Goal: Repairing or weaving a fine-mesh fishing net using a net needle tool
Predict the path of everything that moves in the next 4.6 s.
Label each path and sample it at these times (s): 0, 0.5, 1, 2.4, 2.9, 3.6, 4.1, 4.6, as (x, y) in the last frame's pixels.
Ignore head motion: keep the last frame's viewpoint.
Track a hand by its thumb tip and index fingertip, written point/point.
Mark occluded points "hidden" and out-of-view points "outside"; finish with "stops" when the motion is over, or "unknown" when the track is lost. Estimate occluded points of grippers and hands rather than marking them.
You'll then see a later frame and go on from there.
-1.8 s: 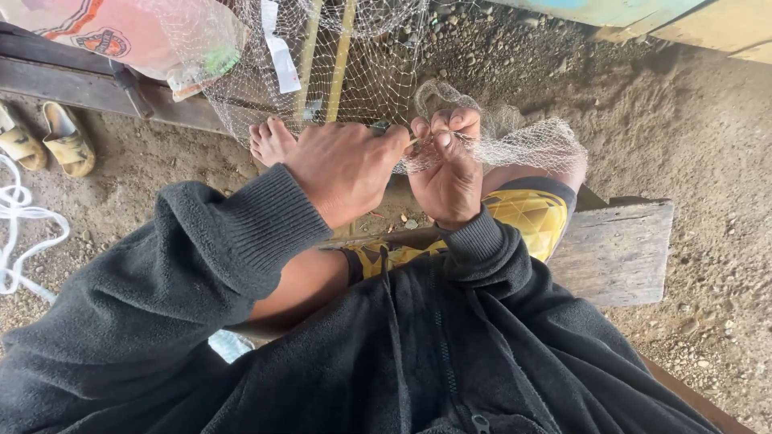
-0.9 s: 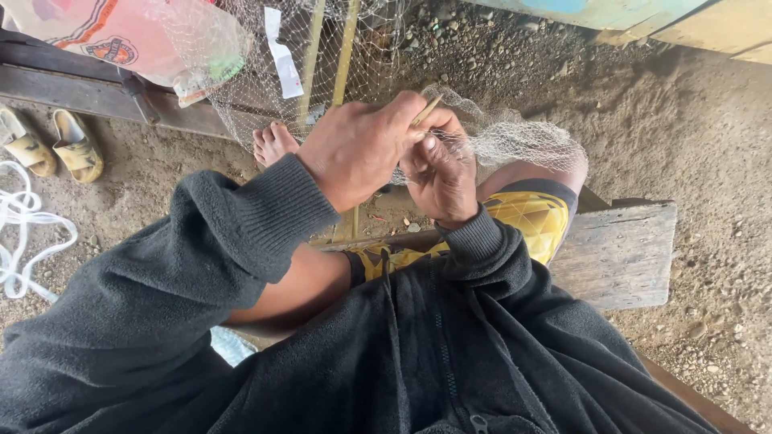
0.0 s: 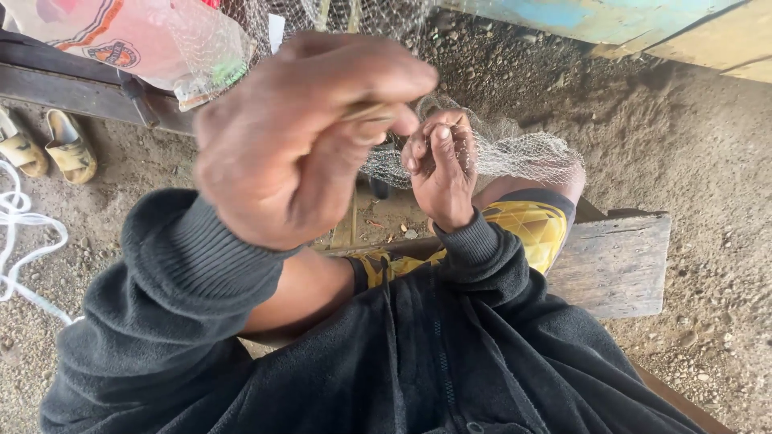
wooden net needle wound with white line: (359, 116) (205, 54) hidden (391, 105) (366, 186) (385, 80) (439, 156) (406, 272)
white fine-mesh fishing net: (482, 145) (382, 101) (393, 100) (406, 120) (393, 101) (391, 164) (386, 90) (394, 113)
left hand: (366, 126)/(408, 82) (9, 215)/outside (360, 183)/(317, 147) (356, 93)/(375, 73) (367, 177)/(348, 191) (432, 85)/(455, 96) (465, 160)/(479, 170) (449, 252)/(460, 236)
right hand: (444, 130)/(433, 132) (409, 162)/(418, 136) (432, 138)/(433, 141) (419, 154)/(422, 151) (433, 143)/(433, 148) (425, 153)/(419, 148) (419, 167)/(428, 164) (427, 168)/(417, 165)

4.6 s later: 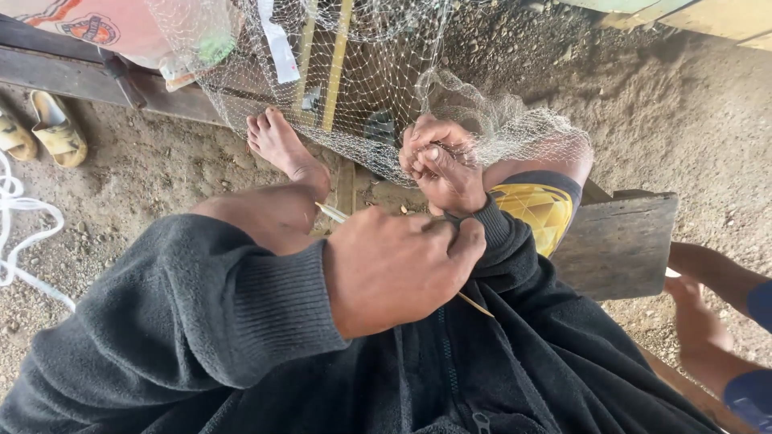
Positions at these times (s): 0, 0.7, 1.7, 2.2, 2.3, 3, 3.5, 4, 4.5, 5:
wooden net needle wound with white line: (405, 259) (418, 261) (425, 177) (423, 260) (424, 259) (446, 259) (397, 208) (400, 128) (375, 134) (464, 147)
white fine-mesh fishing net: (391, 89) (388, 91) (392, 85) (388, 86) (387, 86) (385, 82) (394, 84) (402, 78) (404, 70) (404, 54)
left hand: (450, 239)/(461, 221) (475, 240)/(478, 222) (447, 150)/(480, 155) (479, 243)/(486, 216) (480, 245)/(481, 221) (500, 269)/(509, 223) (499, 238)/(481, 173) (389, 131)/(395, 132) (409, 125)/(419, 119) (477, 143)/(476, 140)
right hand: (427, 149)/(416, 146) (426, 155)/(415, 147) (466, 81)/(422, 92) (421, 150)/(429, 146) (417, 151)/(429, 148) (429, 132)/(432, 135) (457, 129)/(455, 117) (463, 125)/(455, 121) (452, 114)/(444, 112) (440, 131)/(438, 127)

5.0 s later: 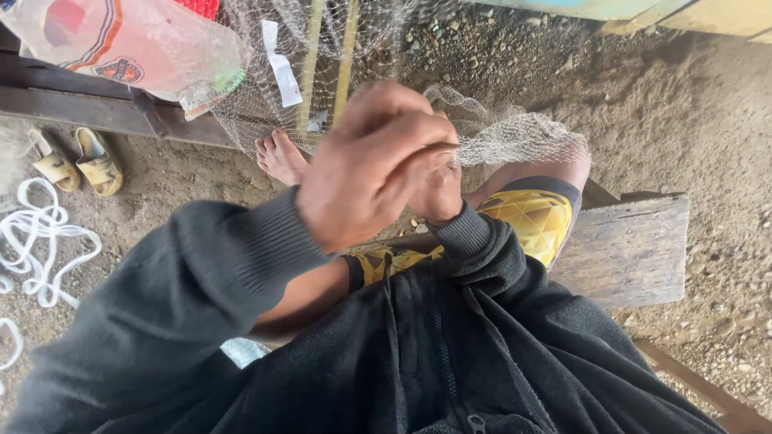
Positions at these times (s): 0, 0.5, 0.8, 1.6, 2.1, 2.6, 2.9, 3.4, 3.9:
wooden net needle wound with white line: (428, 149) (356, 171) (356, 181) (351, 149) (379, 186) (409, 262) (429, 275) (354, 197) (312, 140)
white fine-mesh fishing net: (384, 72) (379, 99) (377, 102) (381, 92) (380, 102) (377, 101) (375, 99) (376, 90) (372, 71)
left hand: (440, 144)/(440, 142) (373, 159)/(363, 135) (373, 182)/(366, 197) (397, 150)/(415, 158) (411, 170)/(426, 186) (460, 249)/(457, 241) (481, 267)/(479, 250) (474, 235)/(454, 121) (348, 126)/(362, 124)
right hand: (423, 140)/(421, 136) (416, 149)/(402, 141) (416, 151)/(407, 148) (417, 169)/(405, 161) (419, 176)/(404, 153) (411, 152)/(416, 149) (409, 147)/(416, 143) (423, 140)/(421, 131) (426, 126)/(393, 108)

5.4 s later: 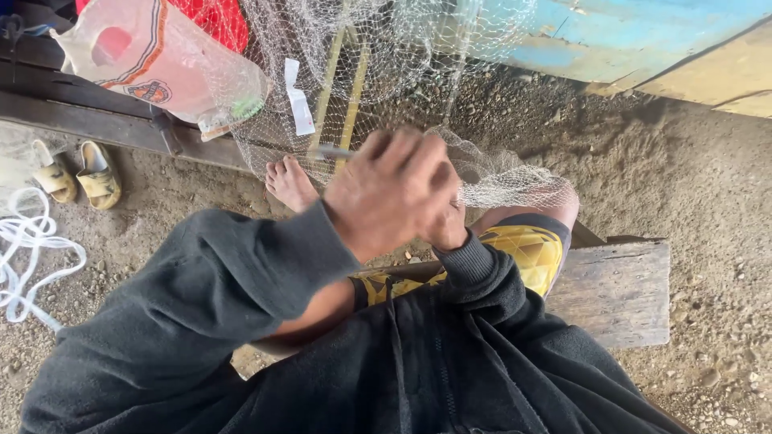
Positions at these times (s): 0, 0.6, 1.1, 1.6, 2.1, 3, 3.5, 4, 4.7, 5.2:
wooden net needle wound with white line: (368, 158) (496, 308) (389, 208) (413, 156) (418, 188) (428, 249) (421, 283) (426, 283) (429, 283) (439, 276)
white fine-mesh fishing net: (396, 104) (396, 116) (395, 118) (399, 118) (403, 102) (396, 123) (386, 144) (377, 152) (381, 154) (383, 155)
left hand: (441, 182)/(436, 167) (520, 347)/(522, 341) (397, 178)/(402, 172) (406, 166)/(426, 158) (424, 148)/(446, 146) (422, 238)/(445, 213) (450, 265)/(464, 233) (458, 267)/(459, 240) (455, 269)/(451, 252) (474, 260)/(464, 233)
right hand: (403, 191)/(411, 172) (456, 149)/(423, 139) (475, 158)/(436, 138) (468, 157)/(432, 144) (456, 158)/(424, 149) (421, 186)/(416, 163) (423, 199)/(423, 176) (432, 191)/(433, 175) (432, 189)/(435, 189) (441, 186)/(441, 172)

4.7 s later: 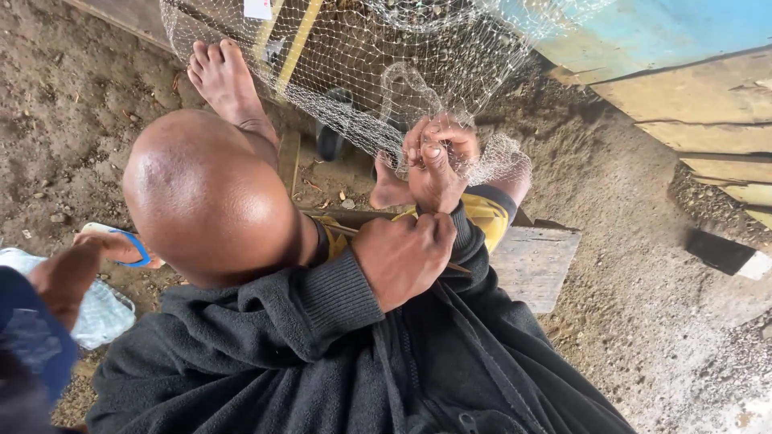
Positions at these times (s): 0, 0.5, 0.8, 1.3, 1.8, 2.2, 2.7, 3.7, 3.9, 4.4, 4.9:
wooden net needle wound with white line: (403, 247) (416, 241) (408, 241) (368, 235) (365, 236) (362, 234) (374, 237) (358, 94) (357, 115) (348, 108) (379, 119)
white fine-mesh fishing net: (380, 82) (381, 84) (388, 86) (388, 89) (390, 91) (389, 90) (397, 90) (460, 65) (413, 57) (423, 55) (430, 52)
left hand: (436, 238)/(434, 219) (458, 233)/(455, 202) (447, 231)/(449, 207) (402, 233)/(404, 207) (399, 233)/(400, 210) (400, 231)/(397, 211) (409, 237)/(412, 213) (462, 125)/(453, 55) (400, 125)/(425, 119) (377, 125)/(417, 101) (459, 154)/(451, 132)
right hand: (431, 143)/(432, 143) (439, 142)/(443, 125) (436, 136)/(435, 129) (419, 144)/(424, 139) (414, 147)/(420, 145) (412, 151)/(417, 147) (420, 145)/(422, 140) (453, 127)/(442, 132) (445, 125)/(446, 131) (450, 128)/(444, 139) (443, 146)/(425, 139)

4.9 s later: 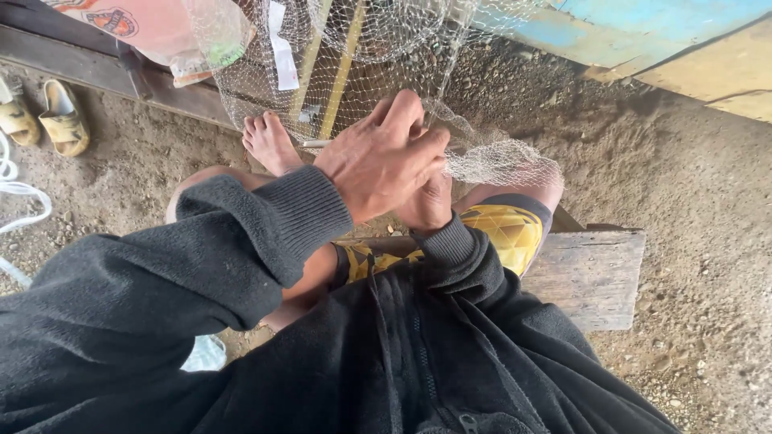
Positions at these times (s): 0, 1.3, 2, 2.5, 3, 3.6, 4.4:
wooden net needle wound with white line: (362, 145) (348, 224) (364, 247) (353, 206) (389, 137) (240, 10) (401, 150)
white fine-mesh fishing net: (386, 82) (380, 110) (384, 114) (376, 103) (372, 84) (390, 109) (356, 93)
left hand: (440, 163)/(428, 145) (372, 202)/(384, 195) (395, 222)/(401, 197) (411, 185)/(414, 151) (367, 143)/(362, 151) (227, 29)/(265, 16) (376, 163)/(370, 169)
right hand: (413, 157)/(402, 154) (394, 174)/(397, 173) (397, 180)/(403, 177) (418, 155)/(414, 157) (425, 146)/(426, 141) (447, 130)/(450, 134) (442, 141)/(441, 144)

